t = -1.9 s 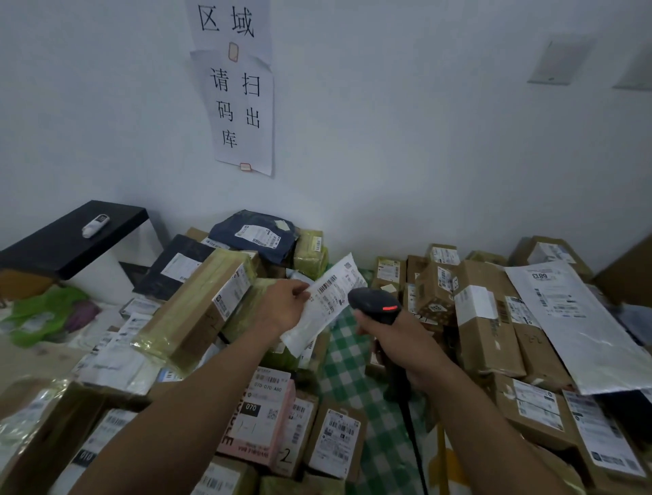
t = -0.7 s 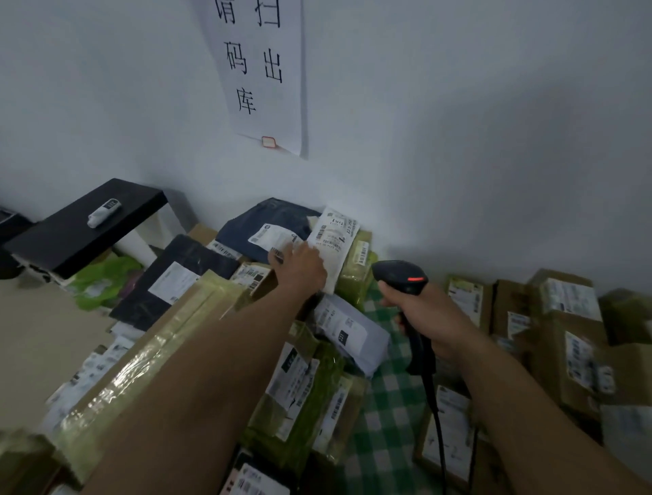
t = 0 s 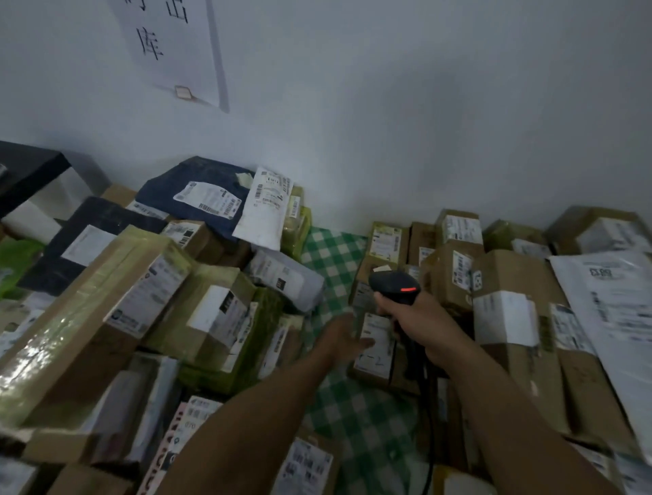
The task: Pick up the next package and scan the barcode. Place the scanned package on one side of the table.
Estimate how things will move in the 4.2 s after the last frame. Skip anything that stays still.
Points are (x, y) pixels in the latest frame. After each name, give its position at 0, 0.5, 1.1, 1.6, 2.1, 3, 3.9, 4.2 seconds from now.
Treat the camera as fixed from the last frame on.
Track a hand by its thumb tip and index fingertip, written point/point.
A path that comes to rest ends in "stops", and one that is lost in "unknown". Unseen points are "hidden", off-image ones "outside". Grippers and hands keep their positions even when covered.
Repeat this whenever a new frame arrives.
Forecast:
black barcode scanner: (399, 294) (401, 318) (401, 353) (408, 346) (409, 386) (387, 419) (405, 382) (404, 376)
small brown box marked 4-2: (374, 347) (350, 351) (348, 348) (350, 336) (339, 328) (322, 336) (346, 376) (331, 386)
left hand: (373, 341)/(356, 321) (343, 363)/(338, 346) (365, 384)/(328, 349) (366, 373)/(329, 341) (330, 351)/(287, 302) (318, 356)/(286, 307) (339, 379)/(340, 346) (323, 383)/(325, 350)
right hand: (374, 294)/(376, 302) (376, 315)/(377, 324) (373, 345)/(374, 349) (363, 367)/(383, 330) (364, 384)/(373, 361) (345, 421)/(349, 408) (373, 379)/(372, 382) (375, 375)/(375, 373)

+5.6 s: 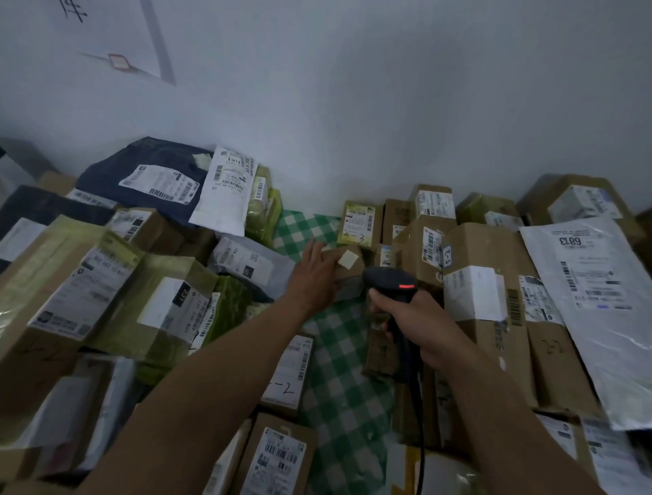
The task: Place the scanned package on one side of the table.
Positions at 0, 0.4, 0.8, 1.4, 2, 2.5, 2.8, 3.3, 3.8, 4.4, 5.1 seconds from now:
black barcode scanner: (395, 294) (395, 300) (392, 341) (401, 400) (367, 438) (370, 411) (382, 323) (368, 274) (371, 272) (384, 250) (385, 254)
small brown box with blue-topped label: (343, 272) (319, 293) (287, 398) (280, 487) (284, 380) (292, 358) (292, 297) (323, 293) (320, 287) (309, 308) (309, 308)
yellow-taped box marked 4-3: (360, 226) (360, 226) (360, 226) (360, 226) (360, 226) (360, 226) (360, 226) (360, 226) (360, 226) (359, 222) (340, 210)
left hand: (340, 286)/(340, 248) (325, 279)/(302, 250) (280, 309)/(267, 269) (283, 414)/(252, 327) (297, 363)/(269, 305) (300, 350)/(272, 291) (288, 307)/(261, 259) (318, 291)/(304, 255) (336, 308)/(309, 265) (354, 238)/(351, 235) (328, 231)/(326, 234)
right hand: (370, 289)/(370, 291) (365, 295)/(364, 295) (348, 326)/(363, 298) (341, 400)/(358, 363) (314, 448)/(322, 417) (326, 416)/(329, 400) (341, 317)/(341, 311) (342, 269)/(343, 263) (346, 269)/(346, 273) (362, 245)/(363, 243) (363, 248)/(366, 244)

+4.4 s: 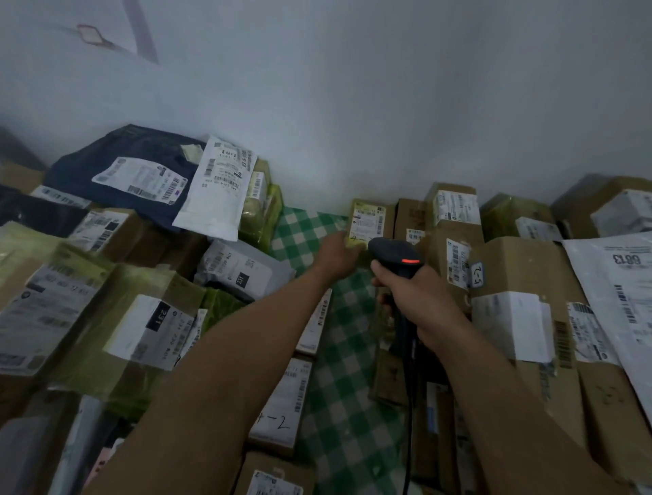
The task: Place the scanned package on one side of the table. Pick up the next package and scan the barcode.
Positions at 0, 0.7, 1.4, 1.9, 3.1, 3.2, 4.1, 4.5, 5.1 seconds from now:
black barcode scanner: (400, 266) (401, 271) (441, 377) outside outside (420, 463) (369, 242) (366, 250) (376, 258)
yellow-taped box marked 4-3: (368, 226) (346, 212) (303, 311) (281, 410) (276, 338) (279, 330) (325, 218) (316, 229) (291, 218)
left hand: (362, 245)/(359, 240) (332, 237)/(331, 238) (268, 407)/(266, 351) (248, 458)/(184, 324) (274, 365)/(217, 284) (258, 357)/(229, 316) (320, 223)/(302, 203) (320, 238)/(311, 216) (312, 261)/(314, 224)
right hand: (373, 259)/(375, 256) (375, 263)/(378, 257) (352, 393)/(390, 310) outside/(392, 421) outside/(317, 464) (346, 454)/(360, 402) (337, 235)/(343, 238) (341, 241)/(345, 240) (347, 250)/(352, 246)

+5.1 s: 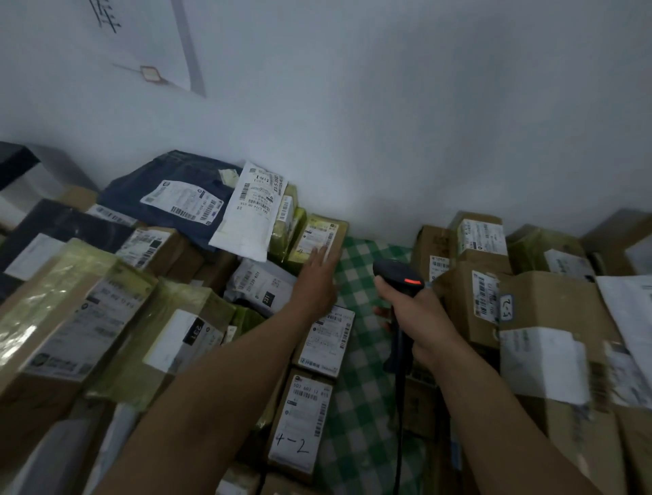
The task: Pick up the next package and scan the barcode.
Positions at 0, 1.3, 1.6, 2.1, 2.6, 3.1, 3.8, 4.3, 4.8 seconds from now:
black barcode scanner: (402, 286) outside outside outside outside outside hidden hidden hidden
long brown box with wraparound label: (550, 374) (550, 374) (561, 377) (546, 462) outside outside outside outside outside
left hand: (336, 284)/(339, 248) outside/(582, 442) outside/(553, 421) outside outside unknown
right hand: (374, 276)/(379, 273) outside outside outside outside unknown

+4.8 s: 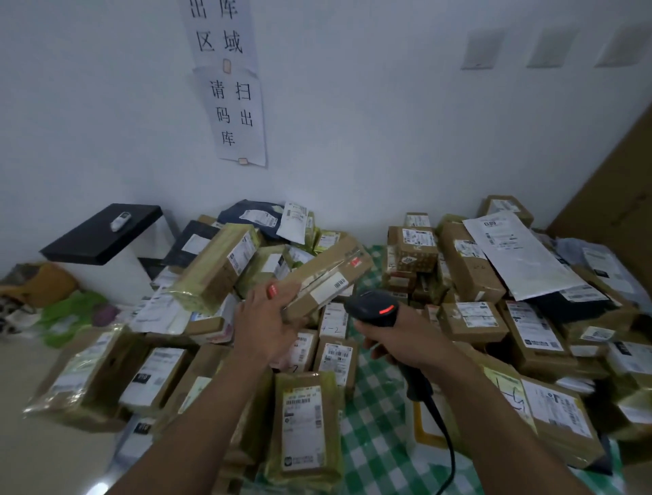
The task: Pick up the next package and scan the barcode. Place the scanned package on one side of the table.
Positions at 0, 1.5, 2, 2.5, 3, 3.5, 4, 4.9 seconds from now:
black barcode scanner: (379, 316) (406, 296) (421, 298) (489, 332) (531, 365) (474, 359) (471, 363) (438, 322)
long brown box with wraparound label: (324, 281) (333, 278) (344, 282) (354, 274) stops
yellow-taped parcel marked 1-9: (494, 398) (494, 398) (494, 398) (494, 398) (484, 404) (435, 391) (424, 391) (349, 292)
left hand: (307, 315)/(297, 281) (343, 294)/(325, 294) (350, 309)/(333, 287) (465, 365)/(450, 370) (468, 378)/(443, 355) (427, 359)/(386, 338) (421, 381)/(405, 348) (346, 291)/(319, 261)
right hand: (355, 321)/(357, 313) (384, 293)/(385, 295) (401, 293)/(401, 295) (465, 322)/(463, 325) (504, 350)/(503, 355) (451, 347)/(450, 346) (448, 355)/(446, 353) (415, 322)/(413, 308)

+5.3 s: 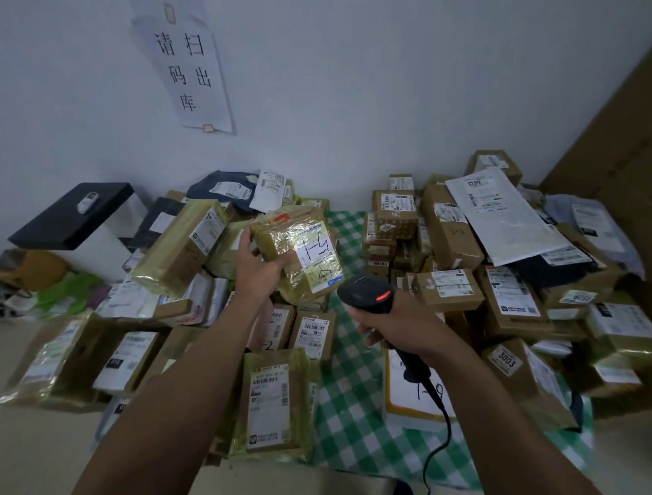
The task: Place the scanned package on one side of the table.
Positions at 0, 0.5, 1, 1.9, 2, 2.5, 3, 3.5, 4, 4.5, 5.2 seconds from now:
black barcode scanner: (374, 303) (372, 300) (383, 296) (392, 287) (404, 289) (498, 308) (473, 299) (418, 287) (406, 281) (386, 242) (383, 243)
yellow-taped parcel marked 1-9: (301, 254) (298, 255) (312, 292) (294, 298) stops
small clear-taped brown box: (448, 289) (448, 289) (448, 289) (448, 289) (448, 289) (448, 288) (408, 295) (365, 255) (357, 254) (323, 218) (306, 231)
left hand: (297, 254)/(266, 227) (296, 256)/(264, 226) (308, 286)/(281, 259) (329, 306)/(312, 272) (337, 302)/(319, 268) (449, 314)/(432, 275) (406, 319)/(393, 287) (363, 273)/(350, 248) (358, 270)/(347, 246) (329, 235)/(310, 223) (324, 237)/(300, 224)
right hand: (348, 307)/(350, 295) (348, 308)/(349, 297) (362, 301)/(360, 285) (370, 285)/(372, 283) (383, 286)/(385, 283) (471, 304)/(473, 304) (448, 296)/(452, 289) (396, 288)/(399, 277) (386, 284)/(389, 271) (366, 246)/(367, 242) (366, 247)/(366, 246)

